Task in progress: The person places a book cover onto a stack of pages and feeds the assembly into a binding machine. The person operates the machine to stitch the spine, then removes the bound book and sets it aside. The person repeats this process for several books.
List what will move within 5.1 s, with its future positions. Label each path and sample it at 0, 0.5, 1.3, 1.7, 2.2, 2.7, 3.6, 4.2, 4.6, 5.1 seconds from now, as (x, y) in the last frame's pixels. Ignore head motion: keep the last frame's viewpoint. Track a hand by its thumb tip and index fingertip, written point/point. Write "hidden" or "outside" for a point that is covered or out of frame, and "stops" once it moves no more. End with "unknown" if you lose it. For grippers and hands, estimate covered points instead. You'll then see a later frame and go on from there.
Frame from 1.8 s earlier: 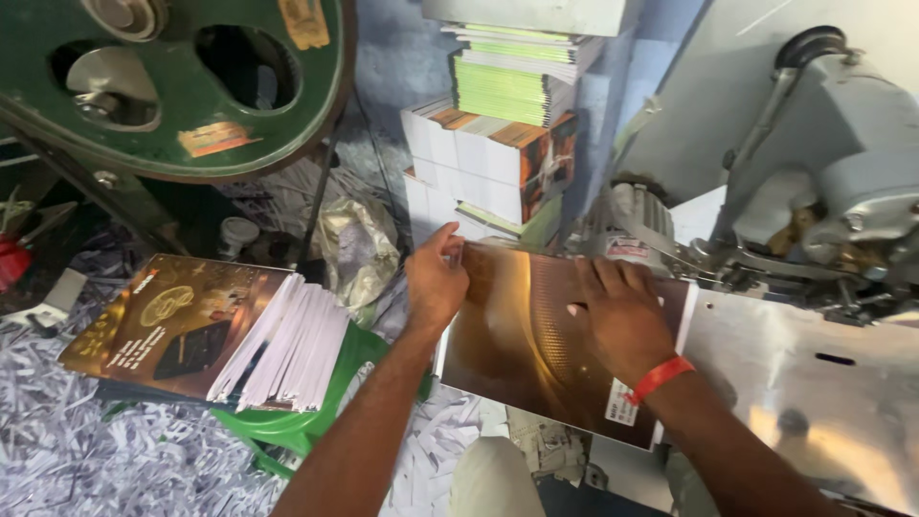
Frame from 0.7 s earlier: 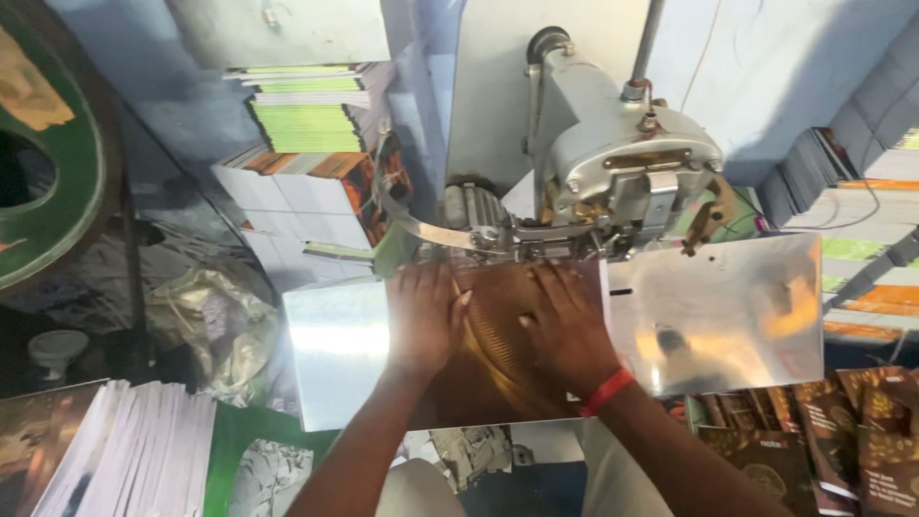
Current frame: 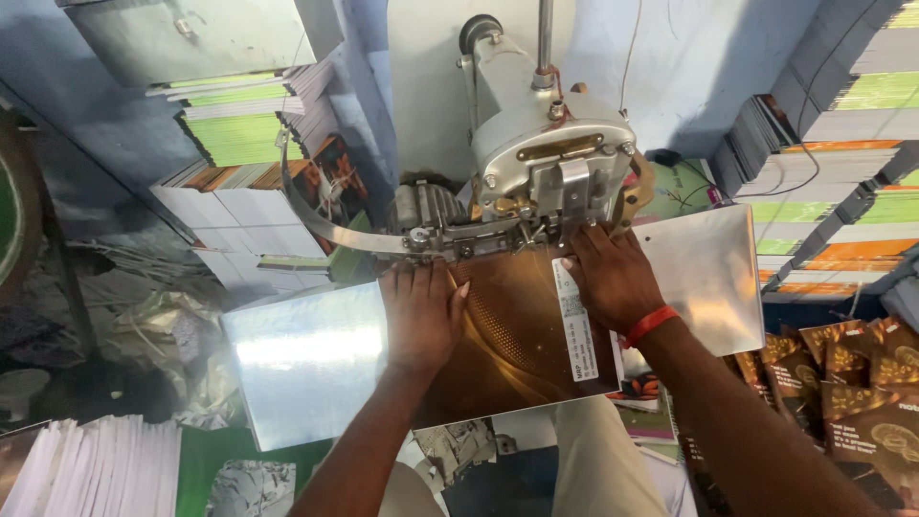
brown glossy notebook: (510, 335) (509, 337) (562, 327) (569, 322) (619, 315) (642, 307) (701, 295) (843, 277) outside outside
left hand: (465, 288)/(439, 258) (465, 291)/(442, 261) (454, 267)/(447, 252) (458, 267)/(455, 258) (504, 271)/(493, 249) (532, 272)/(514, 243) (612, 317)/(593, 311) (829, 288)/(840, 292) (912, 331)/(913, 337) (779, 325)/(756, 293)
right hand: (567, 262)/(568, 234) (569, 263)/(568, 228) (629, 253)/(629, 220) (635, 249)/(638, 219) (622, 255)/(624, 245) (604, 260)/(594, 221) (690, 265)/(712, 249) (856, 376)/(882, 338) outside outside

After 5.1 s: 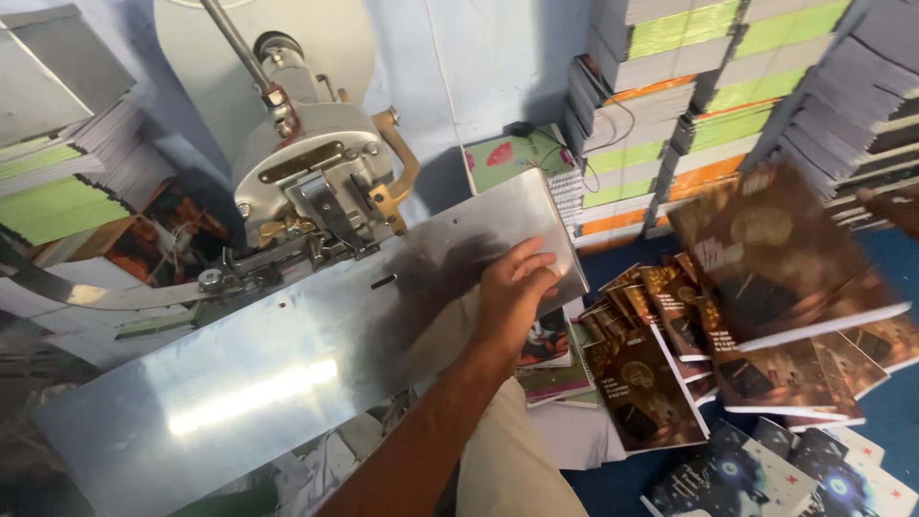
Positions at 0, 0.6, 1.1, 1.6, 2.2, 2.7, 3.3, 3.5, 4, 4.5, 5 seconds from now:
brown glossy notebook: (783, 258) (674, 324) (674, 324) hidden hidden hidden hidden hidden hidden hidden hidden
brown glossy notebook: hidden hidden hidden outside outside outside outside outside outside (206, 458) (279, 410)
left hand: (551, 271)/(541, 243) (534, 266)/(524, 226) (413, 279)/(407, 239) (187, 364)/(179, 322) outside outside outside outside outside outside (15, 499)/(7, 482)
right hand: (792, 174)/(809, 174) (659, 176)/(678, 158) (490, 231)/(496, 207) (258, 339)/(257, 308) outside/(9, 478) outside outside outside outside (219, 443)/(212, 420) (305, 395)/(298, 370)

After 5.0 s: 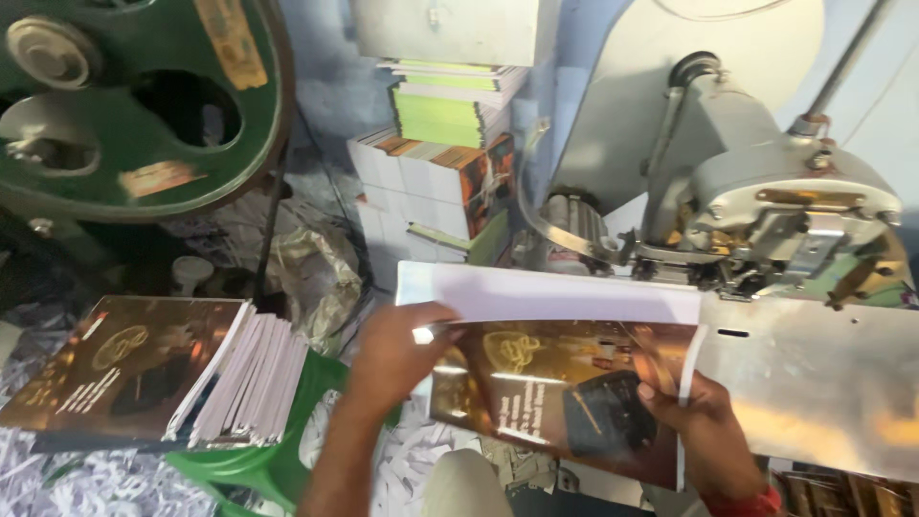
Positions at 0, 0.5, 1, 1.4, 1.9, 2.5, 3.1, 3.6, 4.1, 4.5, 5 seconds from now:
brown glossy notebook: (553, 381) (510, 367) (403, 324) (384, 315) (510, 341) (535, 348) (539, 347) (538, 346) (538, 348) (533, 350) (556, 353)
left hand: (455, 336)/(452, 320) (422, 359)/(419, 370) (314, 331)/(310, 340) (299, 300)/(292, 306) (443, 236)/(446, 234) (448, 261)/(435, 247) (438, 266)/(428, 248) (435, 269)/(430, 243) (437, 270)/(433, 244) (508, 282)/(504, 259) (545, 290)/(539, 267)
right hand: (643, 394)/(637, 367) (629, 387)/(618, 341) (551, 405)/(557, 398) (531, 367)/(525, 362) (610, 297)/(599, 301) (641, 321)/(654, 293) (525, 314)/(531, 263) (526, 314)/(532, 263) (524, 315)/(530, 264) (529, 317)/(538, 266) (603, 329)/(616, 287)

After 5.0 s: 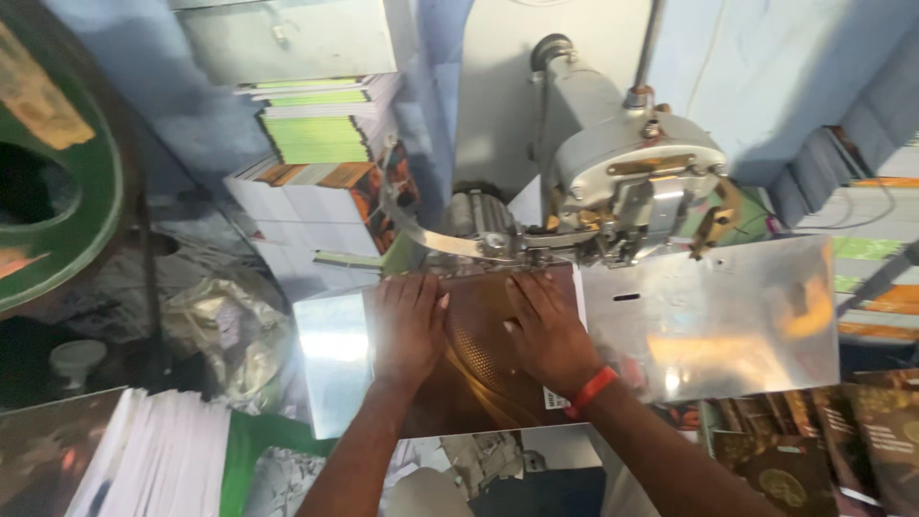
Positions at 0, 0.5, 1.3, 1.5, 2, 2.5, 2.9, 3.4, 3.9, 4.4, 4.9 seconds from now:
brown glossy notebook: (481, 352) (539, 347) (573, 349) (574, 351) (611, 343) (639, 339) (642, 341) (688, 337) (640, 341) (452, 358) (458, 356)
left hand: (445, 299)/(434, 277) (511, 293)/(500, 271) (549, 292)/(534, 266) (544, 299)/(532, 267) (510, 277)/(499, 268) (534, 279)/(531, 267) (534, 280)/(529, 270) (577, 287)/(567, 265) (537, 286)/(532, 270) (350, 296)/(346, 277) (441, 297)/(432, 275)
right hand: (508, 325)/(510, 281) (649, 290)/(658, 257) (661, 283)/(666, 245) (660, 283)/(668, 243) (702, 278)/(712, 257) (733, 275)/(738, 244) (737, 276)/(743, 244) (678, 283)/(684, 249) (708, 268)/(711, 253) (752, 172)/(746, 150) (662, 264)/(652, 245)

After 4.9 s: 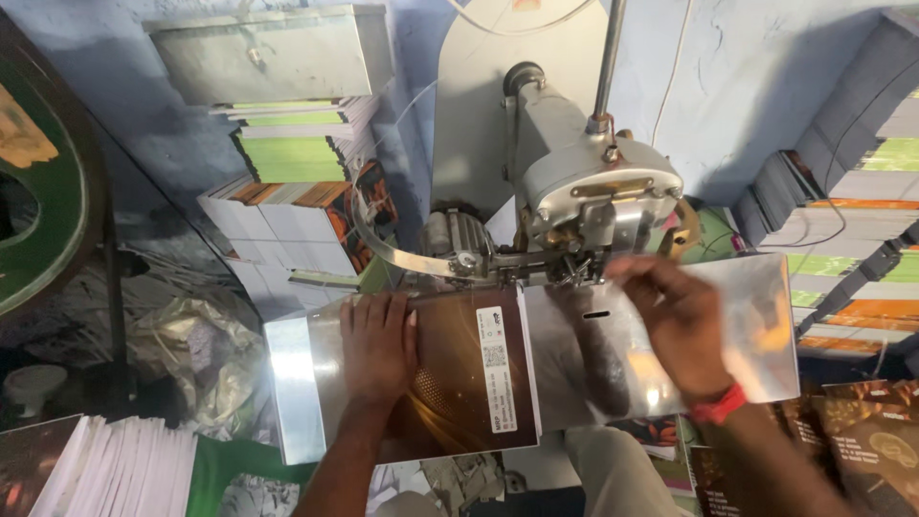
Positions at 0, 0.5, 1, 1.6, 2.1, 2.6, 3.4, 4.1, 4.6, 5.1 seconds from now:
right hand: (623, 283)/(613, 265) (545, 292)/(538, 294) (542, 291)/(535, 290) (545, 312)/(536, 296) (767, 324)/(748, 289) (574, 333)/(575, 320) (500, 331)/(505, 319) (664, 269)/(629, 283) (549, 305)/(541, 314) (534, 286)/(527, 290)

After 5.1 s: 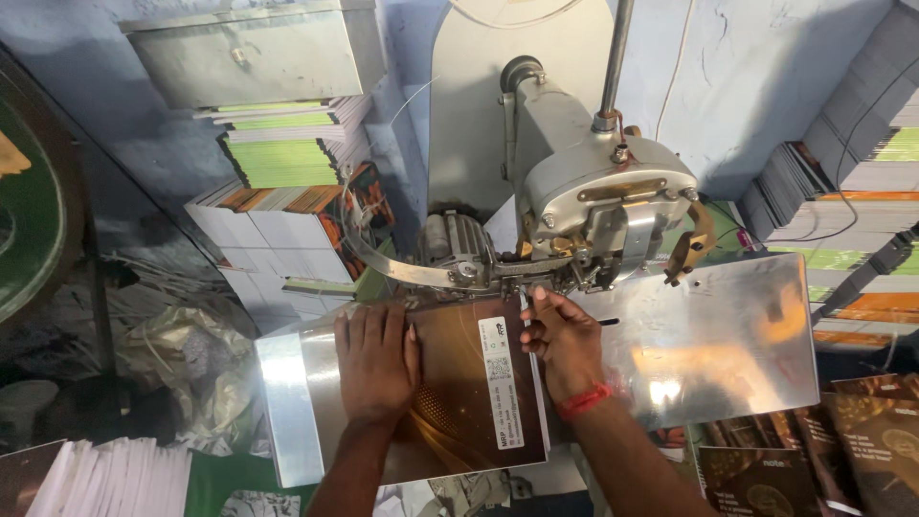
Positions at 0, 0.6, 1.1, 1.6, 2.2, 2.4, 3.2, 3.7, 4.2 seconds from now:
brown glossy notebook: (422, 391) (422, 391) (422, 391) (426, 394) (449, 399) (485, 391) (558, 377) (637, 366) (664, 363)
left hand: (412, 332)/(398, 302) (412, 332)/(399, 305) (415, 334)/(402, 309) (418, 338)/(406, 314) (438, 338)/(425, 310) (474, 335)/(462, 305) (451, 317)/(451, 304) (524, 314)/(516, 298) (554, 315)/(540, 289)
right hand: (539, 297)/(532, 301) (571, 299)/(585, 301) (540, 353)/(551, 358) (548, 360)/(555, 363) (485, 389)/(474, 363) (513, 372)/(503, 340) (628, 358)/(622, 313) (705, 340)/(702, 301) (718, 279)/(727, 267)

